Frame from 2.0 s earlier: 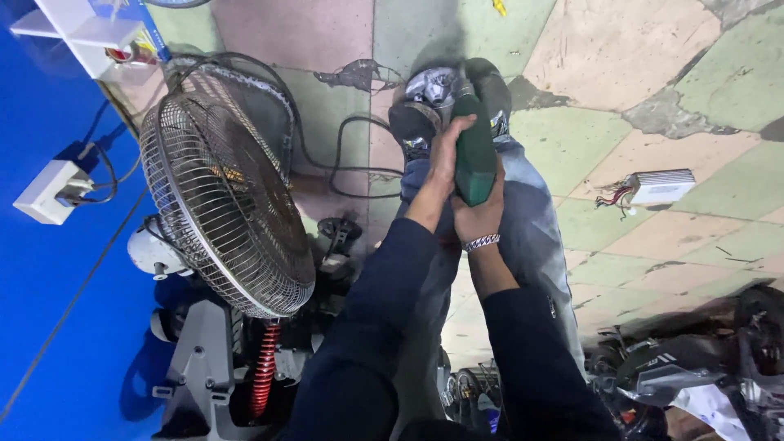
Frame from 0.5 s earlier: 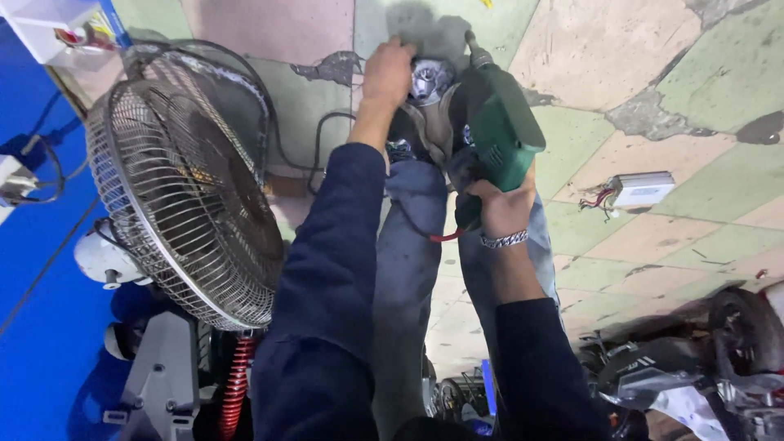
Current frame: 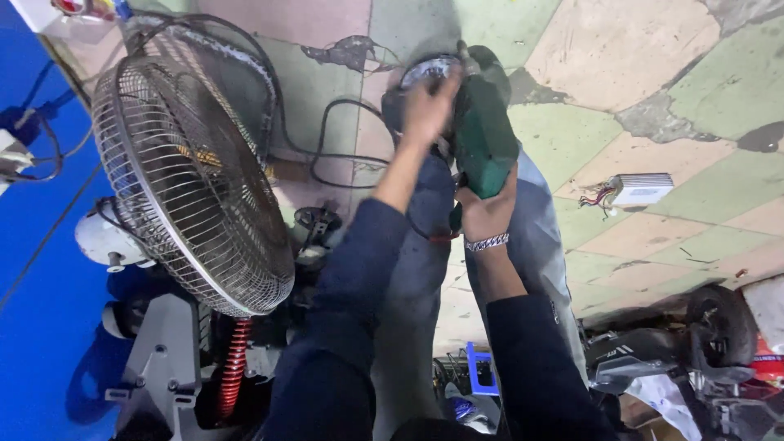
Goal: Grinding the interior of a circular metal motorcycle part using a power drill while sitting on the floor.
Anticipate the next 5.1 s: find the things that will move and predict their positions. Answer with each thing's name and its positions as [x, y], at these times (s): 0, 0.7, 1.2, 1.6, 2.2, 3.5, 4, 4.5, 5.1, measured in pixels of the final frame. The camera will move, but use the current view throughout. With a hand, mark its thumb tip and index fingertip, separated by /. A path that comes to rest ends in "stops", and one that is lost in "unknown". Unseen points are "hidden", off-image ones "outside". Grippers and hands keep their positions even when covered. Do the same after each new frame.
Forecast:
green power drill: [485, 135] [474, 153] [471, 149] [473, 147] [470, 149] [466, 140] [460, 131] [460, 137] [440, 146]
left hand: [454, 77]/[452, 86] [485, 114]/[459, 114] [474, 113]/[461, 115] [476, 109]/[466, 114] [473, 109]/[462, 110] [476, 99]/[470, 100] [460, 93]/[453, 99] [457, 95]/[454, 104] [428, 99]/[432, 107]
right hand: [466, 195]/[493, 152] [451, 196]/[497, 151] [448, 188]/[493, 139] [449, 190]/[497, 140] [446, 190]/[493, 137] [449, 191]/[487, 151] [438, 178]/[478, 136] [433, 175]/[483, 130] [427, 186]/[463, 135]

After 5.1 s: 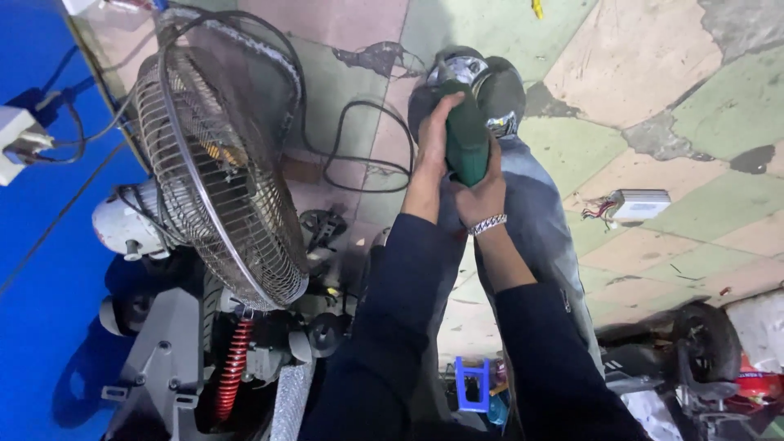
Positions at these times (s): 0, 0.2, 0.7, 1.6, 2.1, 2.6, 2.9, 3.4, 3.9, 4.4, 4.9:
green power drill: [466, 135] [480, 126] [533, 142] [520, 135] [518, 135] [516, 133] [497, 143] [499, 143] [500, 158] [502, 160] [504, 154]
round silver metal brake plate: [462, 72] [462, 72] [462, 72] [435, 87] [430, 94] stops
left hand: [460, 86]/[456, 98] [432, 93]/[444, 95] [399, 99]/[384, 89] [428, 83]/[419, 78] [421, 91]/[414, 84] [425, 93]/[415, 87] [427, 93]/[416, 86] [425, 92]/[415, 84] stops
right hand: [452, 173]/[490, 124] [487, 185]/[505, 130] [543, 194]/[543, 143] [533, 179]/[542, 136] [532, 178]/[540, 143] [540, 174]/[542, 140] [532, 173]/[506, 127] [536, 172]/[508, 125] [518, 185]/[520, 152] [518, 193]/[516, 154] [521, 191]/[520, 148]

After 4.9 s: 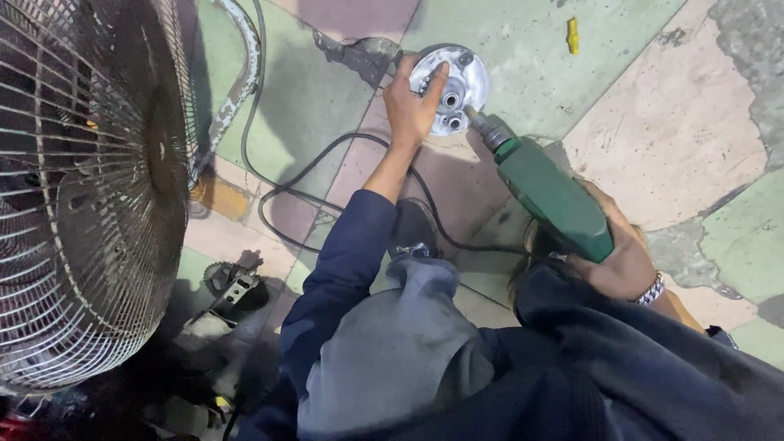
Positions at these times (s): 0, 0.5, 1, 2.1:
green power drill: [550, 194] [544, 181] [565, 161] [511, 114]
round silver metal brake plate: [450, 91] [451, 89] [454, 94] [444, 39]
left hand: [445, 72]/[426, 60] [429, 66]/[427, 58] [418, 66]/[425, 63] [408, 39]/[404, 22]
right hand: [570, 260]/[581, 185] [561, 242]/[580, 170] [572, 232]/[603, 160] [516, 167]/[519, 124]

